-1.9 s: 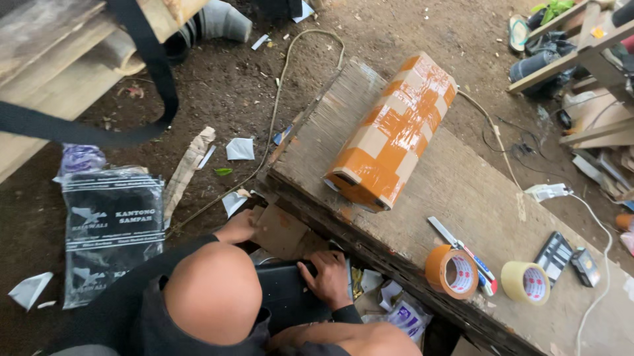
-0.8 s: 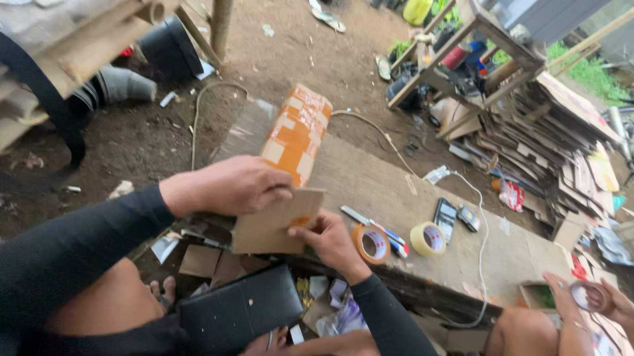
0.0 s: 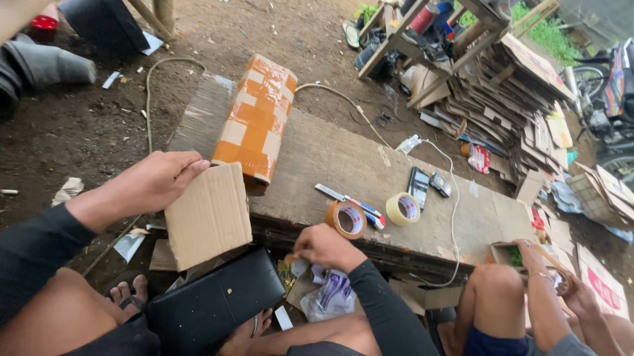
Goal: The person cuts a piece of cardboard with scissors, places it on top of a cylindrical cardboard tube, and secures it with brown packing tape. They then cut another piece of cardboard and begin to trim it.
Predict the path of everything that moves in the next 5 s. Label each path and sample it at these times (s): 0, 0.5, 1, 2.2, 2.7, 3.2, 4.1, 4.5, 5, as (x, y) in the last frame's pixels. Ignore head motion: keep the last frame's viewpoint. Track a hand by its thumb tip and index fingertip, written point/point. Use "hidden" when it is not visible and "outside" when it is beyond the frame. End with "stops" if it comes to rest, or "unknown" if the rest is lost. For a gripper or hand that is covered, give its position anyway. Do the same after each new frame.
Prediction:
flat brown cardboard piece: (209, 216) (231, 224) (238, 225) (225, 202) (233, 199) (204, 88) (217, 145) (230, 152) (253, 161)
orange-handled scissors: hidden hidden hidden outside outside outside (228, 219) (246, 226) (260, 228)
left hand: (207, 166)/(196, 174) (236, 191)/(227, 189) (235, 182)/(228, 197) (210, 206)/(219, 207) (206, 194)/(223, 202) (184, 94)/(207, 99) (195, 156)/(213, 149) (207, 160)/(224, 153) (234, 169)/(247, 164)
right hand: (297, 258)/(298, 252) (335, 266)/(332, 272) (336, 262)/(349, 261) outside outside unknown

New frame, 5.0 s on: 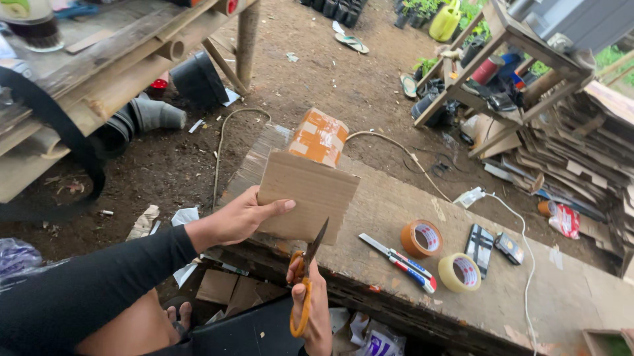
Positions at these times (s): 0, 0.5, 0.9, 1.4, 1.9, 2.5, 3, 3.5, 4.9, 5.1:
flat brown cardboard piece: (306, 199) (292, 197) (289, 199) (247, 264) (285, 190) (290, 202) (291, 203) (286, 202) (287, 219) (276, 207)
orange-handled scissors: (306, 265) (297, 263) (296, 265) (313, 278) (299, 270) (293, 269) (294, 267) (292, 269) (292, 279) (292, 282)
left hand: (289, 204)/(300, 202) (274, 203)/(286, 200) (245, 170)/(277, 187) (245, 222)/(267, 206) (264, 180)/(273, 161) (278, 205)/(279, 174) (279, 205)/(280, 174) (277, 203)/(279, 172) (287, 231)/(297, 202) (271, 208)/(282, 183)
right hand: (300, 284)/(292, 268) (289, 272)/(281, 279) (283, 273)/(281, 279) (282, 276)/(318, 270) (302, 295)/(285, 276) (285, 289)/(280, 269) (286, 282)/(282, 274) (285, 275)/(280, 281) (295, 287)/(277, 287) (291, 294)/(278, 287)

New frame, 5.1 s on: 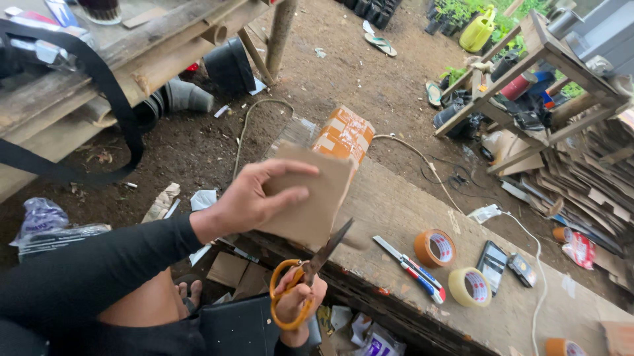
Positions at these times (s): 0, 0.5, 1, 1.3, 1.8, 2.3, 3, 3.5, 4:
flat brown cardboard piece: (305, 196) (280, 190) (281, 248) (284, 245) (317, 204) (309, 197) stops
orange-handled scissors: (309, 271) (399, 298) (359, 274) (363, 275) (361, 274) (317, 260) stops
left hand: (300, 196)/(313, 173) (276, 184)/(278, 150) (292, 241)/(308, 220) (297, 228)/(311, 212) (309, 206)/(320, 199) (298, 203)/(312, 195) stops
right hand: (307, 283)/(292, 275) (380, 275)/(377, 268) (329, 264)/(337, 268) (327, 267)/(335, 270) (339, 265)/(333, 260) (312, 281)/(301, 263) (308, 275)/(302, 263) (311, 268)/(302, 270) (313, 264)/(300, 277)

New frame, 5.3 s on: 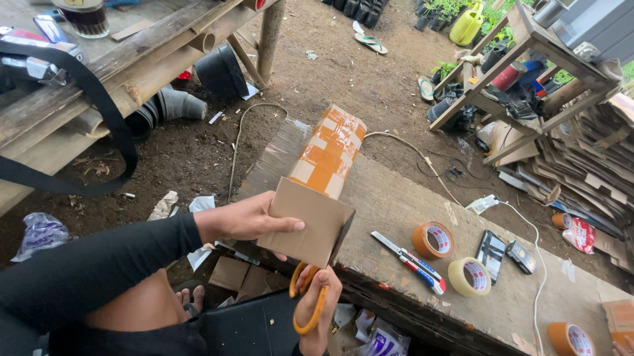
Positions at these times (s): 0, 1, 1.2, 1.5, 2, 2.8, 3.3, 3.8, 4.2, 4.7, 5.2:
flat brown cardboard piece: (305, 222) (284, 163) (276, 196) (285, 240) (305, 227) (290, 198) stops
orange-handled scissors: (325, 267) (337, 276) (363, 272) (343, 266) (347, 281) (305, 258) (302, 257) (302, 259) (305, 262) (304, 259) (305, 255)
left hand: (300, 226)/(311, 227) (271, 182)/(276, 158) (274, 181)/(280, 166) (297, 219)/(300, 211) (302, 242)/(315, 230) (282, 210)/(294, 208) (281, 210)/(294, 209) (281, 213)/(296, 210) (283, 213)/(297, 211) (282, 217)/(297, 217) (279, 213)/(293, 214)
right hand: (327, 270)/(304, 279) (346, 294)/(317, 289) (359, 285)/(333, 274) (316, 260)/(316, 259) (322, 258)/(321, 256) (300, 270)/(292, 266) (292, 274)/(290, 259) (295, 272)/(292, 258) (299, 276)/(294, 254) (300, 272)/(292, 263) (296, 270)/(289, 274)

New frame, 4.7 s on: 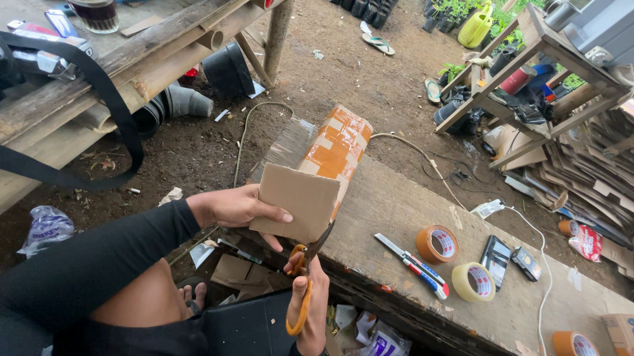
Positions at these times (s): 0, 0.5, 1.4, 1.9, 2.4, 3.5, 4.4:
flat brown cardboard piece: (296, 204) (295, 200) (300, 215) (299, 214) (305, 235) (284, 233) (291, 188)
orange-handled scissors: (307, 259) (308, 256) (314, 264) (312, 264) (320, 275) (337, 264) (309, 252)
left hand: (286, 216)/(301, 217) (283, 213)/(296, 214) (296, 216)/(307, 223) (298, 221)/(310, 228) (300, 236)/(313, 241) (294, 227)/(304, 222) (290, 183)/(298, 178)
right hand: (303, 273)/(294, 263) (299, 270)/(291, 274) (317, 271)/(295, 279) (320, 274)/(295, 276) (324, 283)/(302, 281) (296, 263)/(309, 261) (306, 268)/(291, 260)

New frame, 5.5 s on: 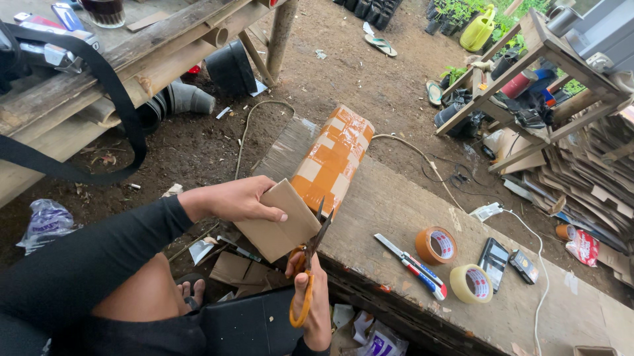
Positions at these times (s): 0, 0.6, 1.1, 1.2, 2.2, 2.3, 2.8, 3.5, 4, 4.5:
flat brown cardboard piece: (278, 221) (278, 222) (310, 232) (308, 229) (293, 214) (293, 213) (287, 195) (296, 205) (298, 212) (279, 206)
orange-handled scissors: (310, 255) (316, 261) (359, 279) (354, 276) (319, 257) (317, 258) (330, 256) (314, 255) (320, 258) (311, 252)
left hand: (285, 219)/(290, 213) (283, 220)/(290, 215) (282, 202)/(310, 216) (293, 228)/(307, 219) (288, 209)/(300, 204) (288, 207)/(300, 201) (287, 188)/(289, 174) (298, 192)/(297, 185) (297, 199)/(300, 186) (292, 193)/(291, 187)
right hand: (304, 272)/(295, 265) (314, 272)/(300, 276) (323, 265)/(332, 267) (317, 258)/(322, 262) (319, 262)/(304, 275) (320, 263)/(302, 277) (332, 266)/(311, 266) (313, 256)/(297, 264) (325, 261)/(302, 274) (309, 258)/(296, 263)

